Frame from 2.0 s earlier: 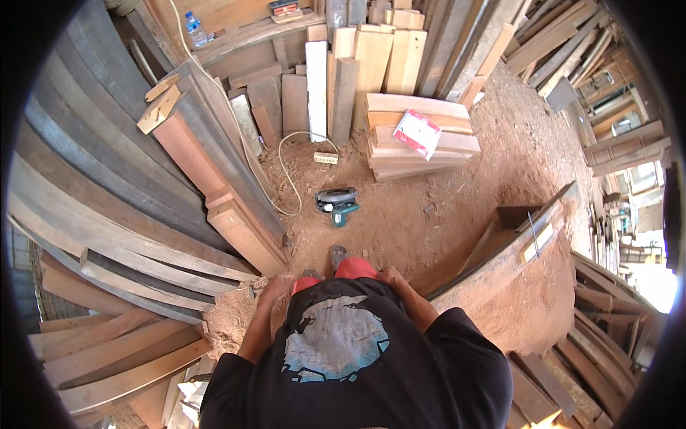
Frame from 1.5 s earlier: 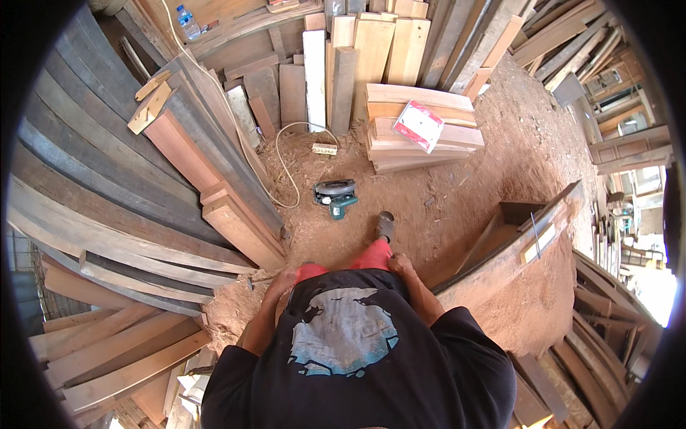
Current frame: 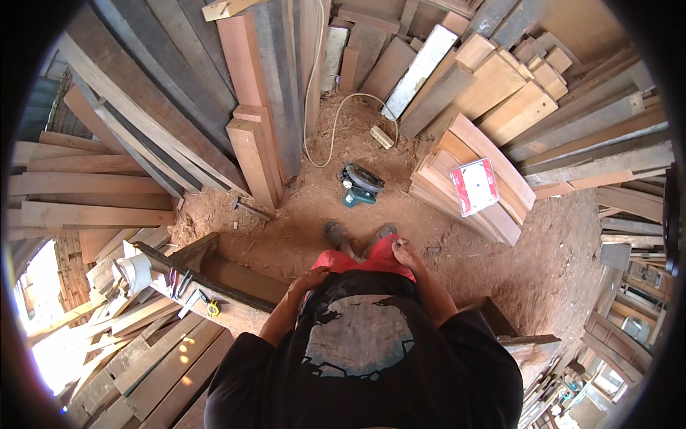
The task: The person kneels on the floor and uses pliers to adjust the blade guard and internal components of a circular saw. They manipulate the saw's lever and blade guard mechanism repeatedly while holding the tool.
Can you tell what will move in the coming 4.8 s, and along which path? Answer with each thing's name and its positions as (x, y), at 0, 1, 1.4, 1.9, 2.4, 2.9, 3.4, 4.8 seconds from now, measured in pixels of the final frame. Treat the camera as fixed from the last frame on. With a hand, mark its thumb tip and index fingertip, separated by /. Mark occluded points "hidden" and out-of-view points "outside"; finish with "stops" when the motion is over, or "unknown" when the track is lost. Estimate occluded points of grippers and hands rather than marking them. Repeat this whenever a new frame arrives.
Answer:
teal circular saw with cord: (361, 183) (361, 183) (361, 183) (361, 183) (361, 183) (361, 183) (363, 186) (360, 293)
small metal T-shaped wrench: (398, 242) (417, 225) (449, 186) (453, 160) stops
left hand: (328, 273)/(329, 268) (350, 278)/(349, 274) (364, 284)/(358, 276) (369, 287)/(352, 273) (366, 283)/(348, 271) (360, 281)/(345, 272) (357, 281)/(342, 272) (341, 327)/(343, 321)
right hand: (391, 243)/(395, 243) (414, 227)/(416, 227) (445, 188)/(445, 190) (453, 165)/(452, 162) (407, 195)/(407, 192) (364, 214)/(367, 199) (360, 204)/(363, 197) (356, 351)/(351, 332)

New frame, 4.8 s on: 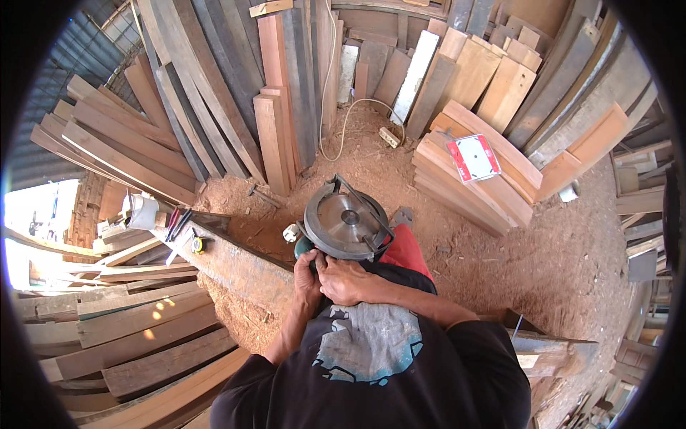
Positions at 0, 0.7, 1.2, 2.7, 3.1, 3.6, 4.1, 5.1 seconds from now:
teal circular saw with cord: (343, 222) (327, 222) (294, 256) (314, 280) (315, 277) (309, 271) (282, 259) (263, 259)
left hand: (315, 253)/(319, 249) (303, 244)/(304, 246) (276, 298)/(277, 294) (309, 289)/(286, 269) (311, 287)/(288, 266) (298, 284)/(291, 271) (280, 282)/(280, 276) (248, 292)/(250, 289)
right hand: (327, 286)/(325, 259) (390, 222)/(386, 212) (344, 243)/(347, 238) (276, 267)/(276, 243) (270, 251)/(275, 239) (265, 243)/(266, 239) (274, 266)/(261, 256) (316, 286)/(313, 278)

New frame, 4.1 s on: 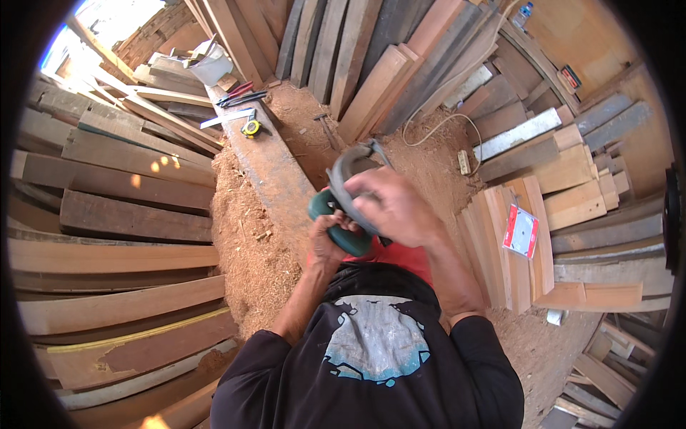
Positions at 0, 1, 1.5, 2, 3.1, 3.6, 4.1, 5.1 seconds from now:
teal circular saw with cord: (352, 198) (326, 185) (327, 198) (317, 197) (299, 219) (299, 209) (334, 192) (343, 185)
left hand: (334, 218)/(336, 212) (287, 204)/(291, 202) (289, 225)/(291, 222) (281, 228)/(284, 217) (265, 236)/(276, 218) (263, 234)/(275, 216) (293, 215)/(296, 212) (300, 199)/(306, 199)
right hand: (362, 201)/(353, 183) (354, 243)/(354, 234) (364, 258)/(362, 246) (356, 216)/(351, 198) (331, 199)/(330, 198) (392, 207)/(391, 205) (373, 238)/(373, 218) (338, 252)/(341, 254)

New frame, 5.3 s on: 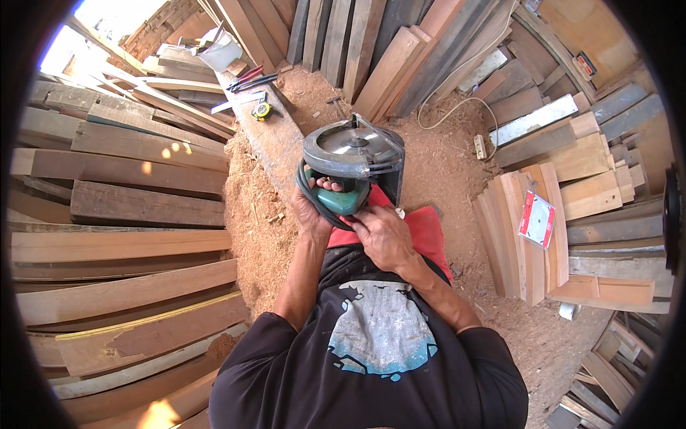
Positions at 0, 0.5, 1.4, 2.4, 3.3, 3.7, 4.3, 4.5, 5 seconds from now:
teal circular saw with cord: (353, 164) (354, 164) (336, 164) (349, 173) (363, 169) (353, 168) stops
left hand: (310, 178)/(316, 178) (311, 179)/(317, 180) (299, 184)/(300, 183) (312, 202)/(319, 203) (320, 191)/(328, 190) (307, 190)/(316, 194) stops
right hand: (358, 223)/(357, 221) (350, 237)/(347, 230) (385, 225)/(389, 208) (360, 215)/(367, 204) (379, 211)/(376, 200) (378, 227)/(373, 209) (371, 233)/(365, 216) (377, 234)/(372, 218) (371, 223)/(370, 211)

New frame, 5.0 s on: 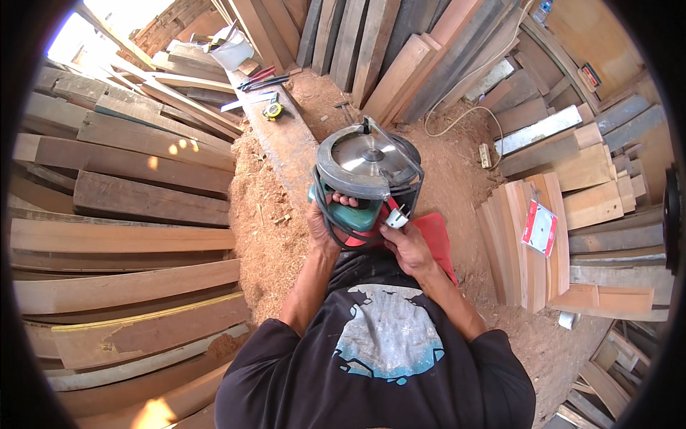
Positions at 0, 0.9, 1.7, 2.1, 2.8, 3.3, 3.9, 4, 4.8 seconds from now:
teal circular saw with cord: (367, 173) (368, 174) (374, 194) (347, 171) (353, 166) (383, 185) (341, 173) (343, 170) (363, 178)
left hand: (323, 193)/(330, 196) (330, 193)/(336, 197) (316, 213)/(326, 218) (302, 190)/(305, 194) (312, 193)/(317, 188) (338, 208)/(342, 210) (304, 202)/(305, 196) (306, 200)/(307, 197) (341, 195)/(347, 194)
right hand: (382, 226)/(381, 214) (408, 190)/(411, 187) (450, 136)/(459, 135) (416, 220)/(415, 209) (368, 238)/(363, 224) (415, 104)/(408, 103) (457, 210)/(460, 195) (419, 210)/(423, 190) (369, 165)/(359, 144)

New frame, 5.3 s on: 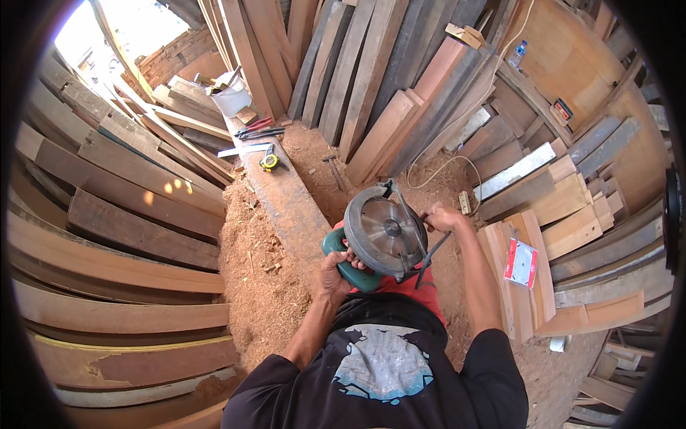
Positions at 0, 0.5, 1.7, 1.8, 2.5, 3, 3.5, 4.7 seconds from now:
teal circular saw with cord: (382, 236) (349, 219) (355, 214) (358, 225) (379, 230) (331, 218) (342, 217) (378, 234)
left hand: (343, 254)/(347, 255) (312, 241)/(313, 242) (330, 236)/(334, 234) (334, 243)/(338, 242) (340, 246)/(344, 246) (303, 241)/(304, 236) (310, 240)/(311, 238) (339, 251)/(343, 253)
right hand: (430, 223)/(423, 219) (483, 268)/(484, 263) (344, 222)/(334, 207) (351, 184)/(341, 171) (441, 227)/(435, 225) (463, 283)/(465, 281) (374, 259)/(374, 249) (438, 222)/(434, 219)

